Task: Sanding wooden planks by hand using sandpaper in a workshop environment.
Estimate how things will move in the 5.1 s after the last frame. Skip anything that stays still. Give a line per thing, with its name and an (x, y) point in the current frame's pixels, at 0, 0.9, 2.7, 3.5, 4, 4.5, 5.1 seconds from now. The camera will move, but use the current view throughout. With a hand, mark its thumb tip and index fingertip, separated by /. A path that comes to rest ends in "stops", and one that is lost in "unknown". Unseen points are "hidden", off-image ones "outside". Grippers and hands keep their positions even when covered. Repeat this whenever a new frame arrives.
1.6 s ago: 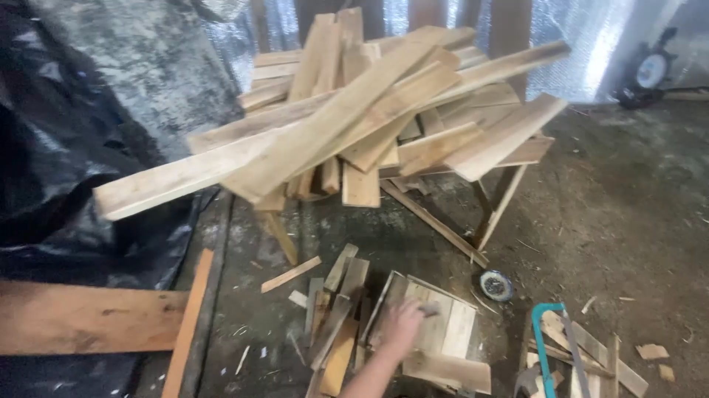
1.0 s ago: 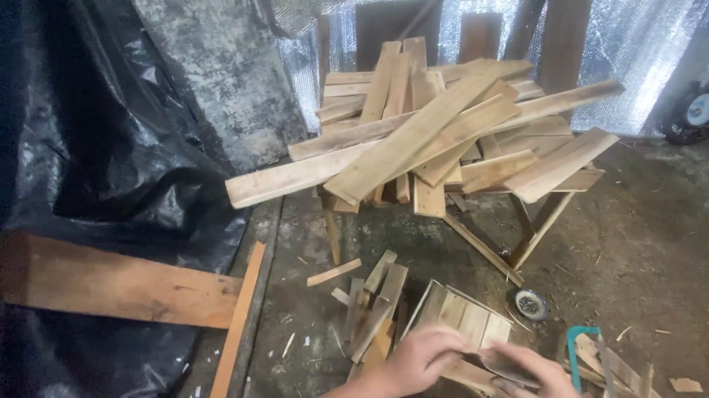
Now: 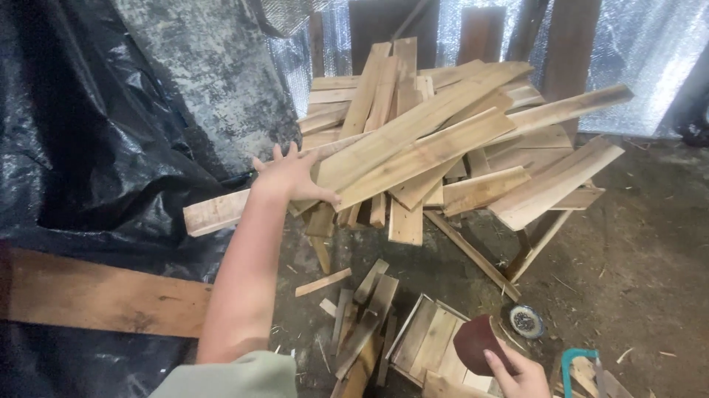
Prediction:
sandpaper sheet: (479, 344) (518, 346) (564, 348) outside outside outside outside
long narrow pale wooden plank: (352, 142) (346, 150) hidden outside outside (510, 397) outside
left hand: (341, 201)/(326, 148) (311, 169)/(279, 170) unknown
right hand: (488, 354)/(487, 339) (530, 349)/(527, 342) (608, 352)/(580, 339) outside outside outside outside

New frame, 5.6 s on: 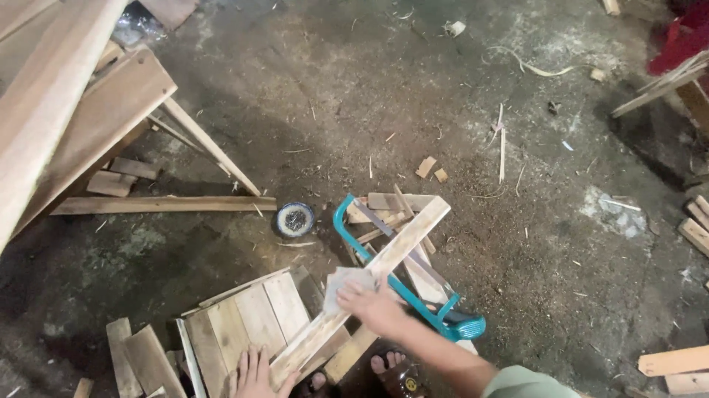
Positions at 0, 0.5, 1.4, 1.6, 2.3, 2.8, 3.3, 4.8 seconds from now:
sandpaper sheet: (347, 290) (345, 298) (405, 246) (375, 282) (434, 235) (428, 239) (442, 240) (456, 255)
long narrow pale wooden plank: (341, 306) (342, 314) (342, 318) (341, 320) (345, 316) (350, 314) (354, 314) (351, 323)
left hand: (298, 373)/(265, 347) (300, 373)/(267, 347) (303, 376)/(271, 348) (304, 375)/(272, 347) (302, 377)/(270, 350) (302, 375)/(272, 349) (304, 375)/(277, 348) (298, 373)/(287, 344)
right hand: (354, 300)/(338, 294) (339, 293)/(340, 295) (398, 254)/(409, 249) (377, 300)/(369, 280) (421, 267)/(431, 247) (415, 263)/(414, 246) (434, 260)/(426, 248) (476, 269)/(450, 261)

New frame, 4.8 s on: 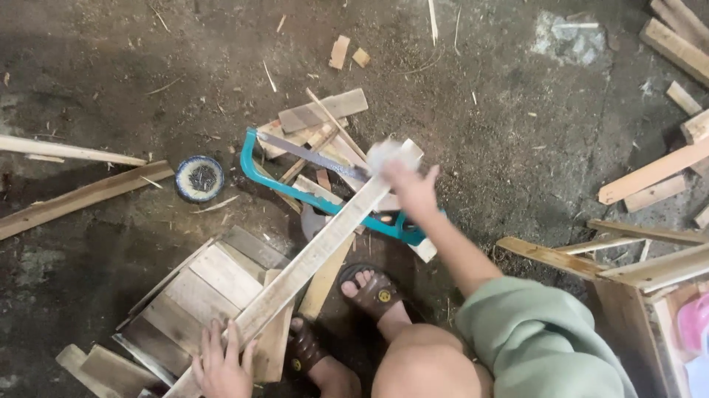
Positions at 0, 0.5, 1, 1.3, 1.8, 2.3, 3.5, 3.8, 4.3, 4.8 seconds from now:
sandpaper sheet: (391, 159) (414, 157) (398, 168) (394, 165) (394, 178) (302, 252) (377, 187) (442, 171) (420, 164) (315, 247)
long narrow pale wooden plank: (299, 271) (299, 273) (293, 277) (295, 276) (299, 286) (299, 278) (295, 293) (294, 288) (305, 282) (311, 260)
left hand: (257, 343)/(233, 323) (264, 345)/(231, 319) (286, 352)/(229, 314) (289, 353)/(225, 317) (254, 361)/(213, 338) outside outside outside/(189, 392) outside (190, 383)/(200, 397)
right hand: (416, 168)/(386, 168) (406, 186)/(399, 165) (402, 196)/(393, 176) (391, 199)/(388, 172) (393, 202)/(383, 188) (321, 266)/(315, 251) (395, 213)/(370, 196) (450, 177)/(447, 178) (423, 178)/(427, 166) (325, 251)/(314, 241)

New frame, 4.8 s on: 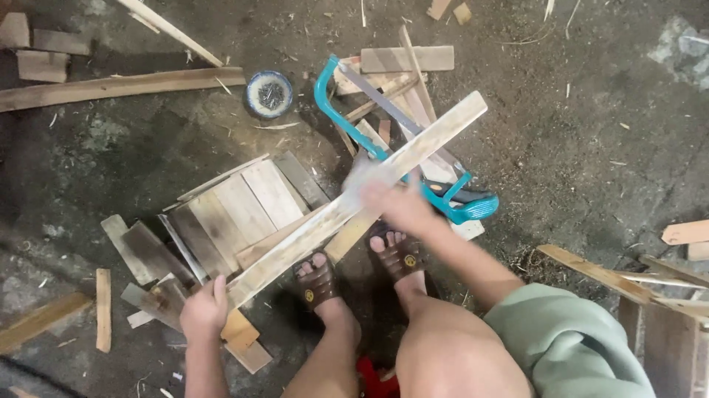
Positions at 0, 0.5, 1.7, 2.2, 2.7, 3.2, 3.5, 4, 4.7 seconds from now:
sandpaper sheet: (368, 186) (369, 190) (434, 135) (460, 125) (447, 126) (472, 113) (473, 107) (434, 135) (458, 104)
long narrow pale wooden plank: (352, 203) (360, 202) (365, 192) (365, 193) (362, 198) (359, 202) (358, 202) (359, 203) (362, 190)
left hand: (219, 275)/(223, 292) (222, 273)/(225, 292) (266, 284)/(242, 284) (270, 280)/(243, 279) (268, 293)/(238, 272) (260, 299)/(240, 279) (261, 302)/(241, 278) (258, 303)/(238, 278) (264, 302)/(249, 281)
right hand: (379, 191)/(367, 182) (377, 194)/(373, 178) (430, 150)/(434, 138) (434, 166)/(430, 138) (446, 154)/(432, 135) (452, 122)/(467, 105) (449, 108)/(481, 91) (418, 142)/(440, 115) (445, 105)/(476, 98)

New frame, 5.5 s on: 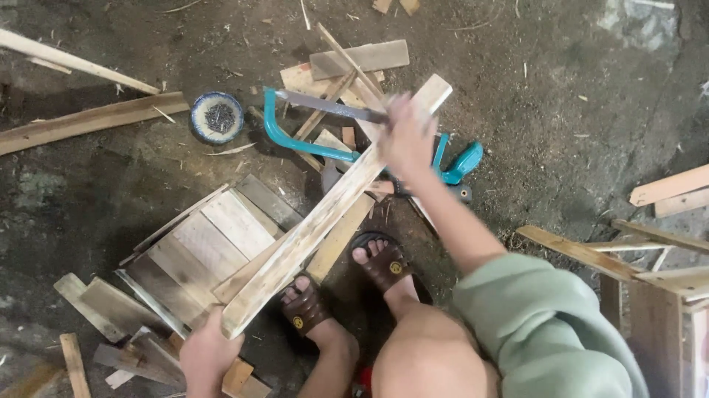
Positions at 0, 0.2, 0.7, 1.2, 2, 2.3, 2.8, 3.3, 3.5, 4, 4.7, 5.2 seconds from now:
sandpaper sheet: (401, 114) (343, 191) (343, 198) (322, 232) (392, 132) (360, 178) (396, 158) (453, 115) (418, 127) (428, 140) (337, 222) (343, 207)
long narrow pale wooden plank: (336, 205) (335, 204) (333, 204) (326, 207) (322, 208) (329, 207) (334, 212) (329, 217) (333, 219) (334, 225) (322, 233) (322, 227)
left hand: (243, 336)/(224, 313) (238, 339)/(222, 310) (237, 343)/(226, 312) (227, 346)/(216, 305) (226, 347)/(214, 307) (233, 344)/(219, 310) (232, 319)/(216, 314) (242, 323)/(210, 311) (243, 318)/(209, 318) (243, 316)/(212, 320) (245, 316)/(215, 315) (247, 319)/(214, 306)
right hand: (384, 128)/(391, 100) (334, 212)/(334, 170) (343, 215)/(328, 188) (339, 234)/(311, 227) (385, 165)/(376, 128) (366, 193)/(339, 176) (389, 169)/(380, 157) (444, 122)/(448, 128) (415, 152)/(409, 119) (417, 164)/(409, 136) (340, 240)/(317, 217) (355, 229)/(328, 210)

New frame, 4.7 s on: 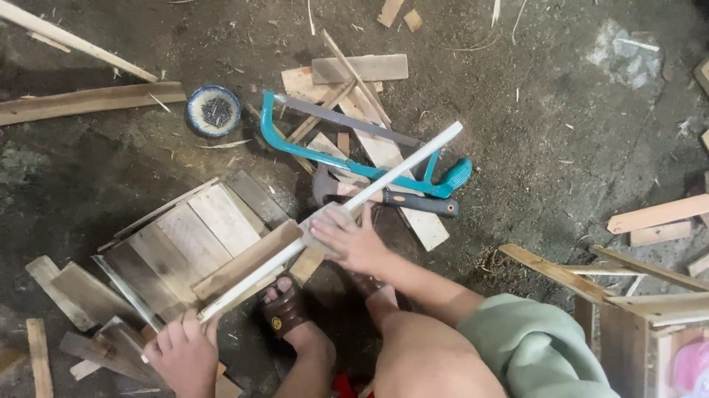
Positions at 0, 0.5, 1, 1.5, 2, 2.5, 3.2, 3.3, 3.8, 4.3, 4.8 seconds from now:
sandpaper sheet: (326, 227) (333, 212) (438, 163) (458, 158) (444, 164) (453, 162) (392, 191) (398, 183) (413, 177) (426, 165) (447, 156)
long narrow pale wooden plank: (310, 237) (311, 231) (326, 235) stops
left hand: (224, 313)/(194, 311) (226, 317)/(194, 301) (215, 329)/(208, 321) (218, 327)/(207, 320) (200, 322)/(195, 303) (214, 330)/(201, 313) (241, 321)/(200, 311) (241, 320)/(199, 311) (242, 322)/(201, 318) (243, 320)/(200, 324) (245, 320)/(205, 328)
right hand: (327, 244)/(306, 220) (343, 235)/(318, 214) (424, 176)/(425, 149) (439, 176)/(441, 156) (429, 180)/(433, 159) (435, 176)/(442, 157) (401, 201)/(379, 187) (407, 198)/(379, 183) (417, 188)/(397, 191) (427, 184)/(414, 179) (438, 179)/(424, 176)

